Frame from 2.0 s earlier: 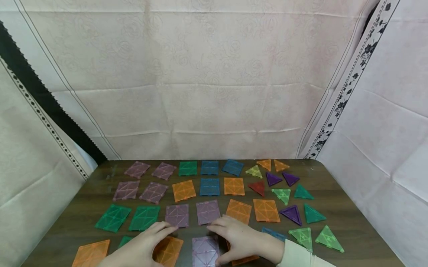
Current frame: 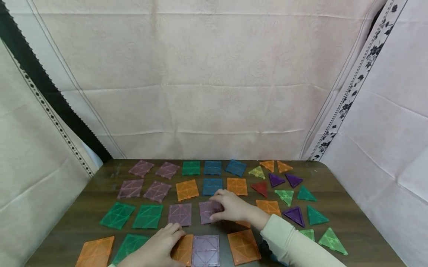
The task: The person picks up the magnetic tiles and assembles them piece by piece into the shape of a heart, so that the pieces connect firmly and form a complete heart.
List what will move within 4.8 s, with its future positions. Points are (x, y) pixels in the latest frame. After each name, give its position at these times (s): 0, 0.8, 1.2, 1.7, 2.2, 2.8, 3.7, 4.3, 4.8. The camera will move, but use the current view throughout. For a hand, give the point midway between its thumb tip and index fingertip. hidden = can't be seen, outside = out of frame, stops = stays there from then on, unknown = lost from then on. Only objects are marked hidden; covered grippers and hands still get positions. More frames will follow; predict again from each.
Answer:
purple square tile: (180, 214) (180, 214) (180, 214) (180, 214) (180, 214) (182, 215) (186, 220) stops
orange square tile: (243, 222) (243, 222) (243, 222) (243, 222) (243, 222) (243, 222) (243, 222) (238, 213) (238, 213)
left hand: (187, 251) (190, 249) (191, 248) (191, 248) (188, 225) (183, 213) (189, 220) (185, 226) unknown
right hand: (208, 210) (206, 212) (204, 218) (205, 222) (205, 222) (206, 222) (207, 220) (233, 210) (236, 213)

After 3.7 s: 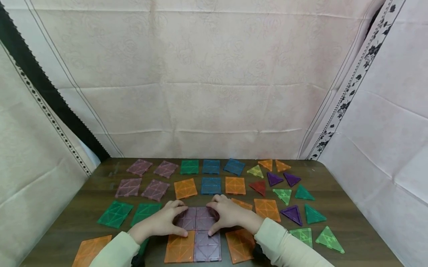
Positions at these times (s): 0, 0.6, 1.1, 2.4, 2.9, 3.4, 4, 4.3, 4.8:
orange square tile: (243, 205) (236, 212) (236, 211) (229, 212) (226, 212) (222, 211) stops
right hand: (205, 219) (231, 209) (235, 211) (230, 202) (223, 201) (217, 199) (221, 201) (225, 216) (232, 242)

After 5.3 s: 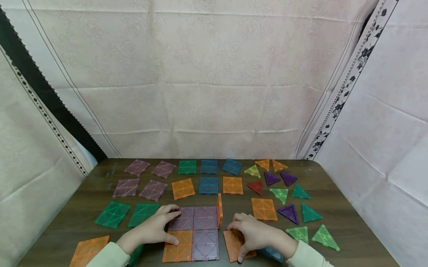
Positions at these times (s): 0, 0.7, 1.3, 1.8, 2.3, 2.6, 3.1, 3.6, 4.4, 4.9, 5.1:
orange square tile: (238, 245) (238, 244) (235, 240) (228, 238) (222, 238) stops
blue square tile: (209, 185) (209, 185) (209, 185) (209, 185) (209, 185) (209, 185) (209, 185) (210, 185) (208, 191) (207, 194) (207, 196)
right hand: (230, 245) (229, 236) (230, 230) (225, 228) (217, 227) (216, 226) (217, 223) (218, 222) (218, 219) stops

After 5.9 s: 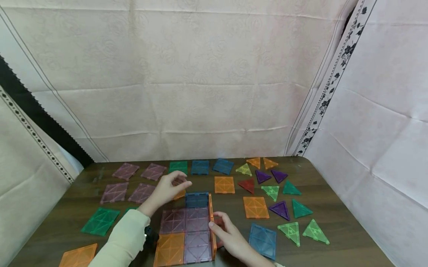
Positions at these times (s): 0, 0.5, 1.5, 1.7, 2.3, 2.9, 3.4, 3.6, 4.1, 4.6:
orange square tile: (179, 194) (175, 191) (176, 190) (176, 190) (174, 194) (173, 200) stops
green square tile: (130, 210) (130, 210) (130, 210) (130, 210) (130, 210) (130, 210) (130, 210) (130, 210) (130, 210) (130, 226)
left hand: (188, 181) (173, 180) (177, 187) (177, 187) (173, 189) (173, 196) (175, 197) (173, 194) (144, 200) (134, 217)

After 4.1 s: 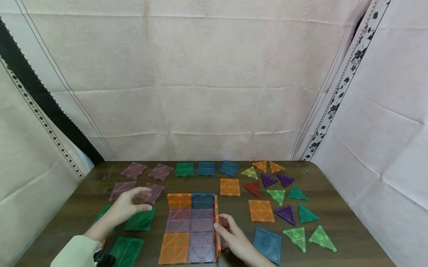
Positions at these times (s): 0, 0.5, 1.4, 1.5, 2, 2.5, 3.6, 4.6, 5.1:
green square tile: (141, 220) (141, 219) (142, 218) (142, 217) (141, 218) (146, 217) (201, 259) stops
left hand: (151, 199) (140, 215) (144, 217) (145, 217) (142, 213) (147, 216) (200, 259) (154, 247) (129, 251)

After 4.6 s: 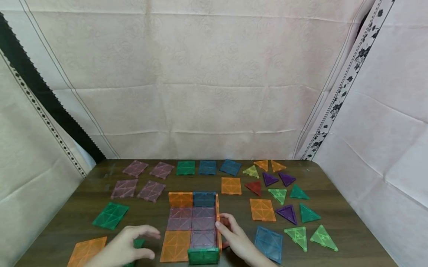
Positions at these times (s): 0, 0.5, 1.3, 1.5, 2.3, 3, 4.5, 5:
green square tile: (137, 245) (128, 250) (130, 249) (130, 249) (156, 256) (173, 256) stops
left hand: (156, 245) (130, 248) (135, 245) (135, 242) (156, 254) (176, 256) (87, 246) (93, 246)

